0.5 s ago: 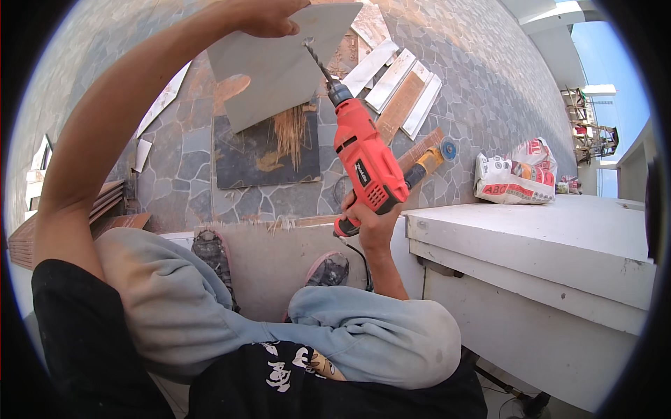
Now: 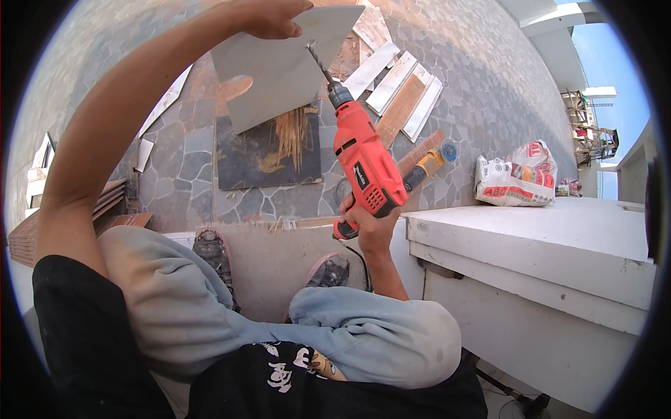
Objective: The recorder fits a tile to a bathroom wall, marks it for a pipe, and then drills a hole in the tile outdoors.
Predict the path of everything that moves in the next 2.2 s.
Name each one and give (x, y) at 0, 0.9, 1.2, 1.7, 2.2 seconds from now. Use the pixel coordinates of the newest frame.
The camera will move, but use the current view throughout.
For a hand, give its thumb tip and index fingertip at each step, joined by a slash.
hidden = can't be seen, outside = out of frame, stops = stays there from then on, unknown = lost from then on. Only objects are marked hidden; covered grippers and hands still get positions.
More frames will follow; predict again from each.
red electric drill: (364, 159) (359, 157) (357, 157) (360, 158) (341, 173)
right hand: (353, 208)/(353, 195) (347, 208)/(347, 194) (346, 208)/(346, 192) (346, 211)/(345, 193) (335, 223)/(334, 206)

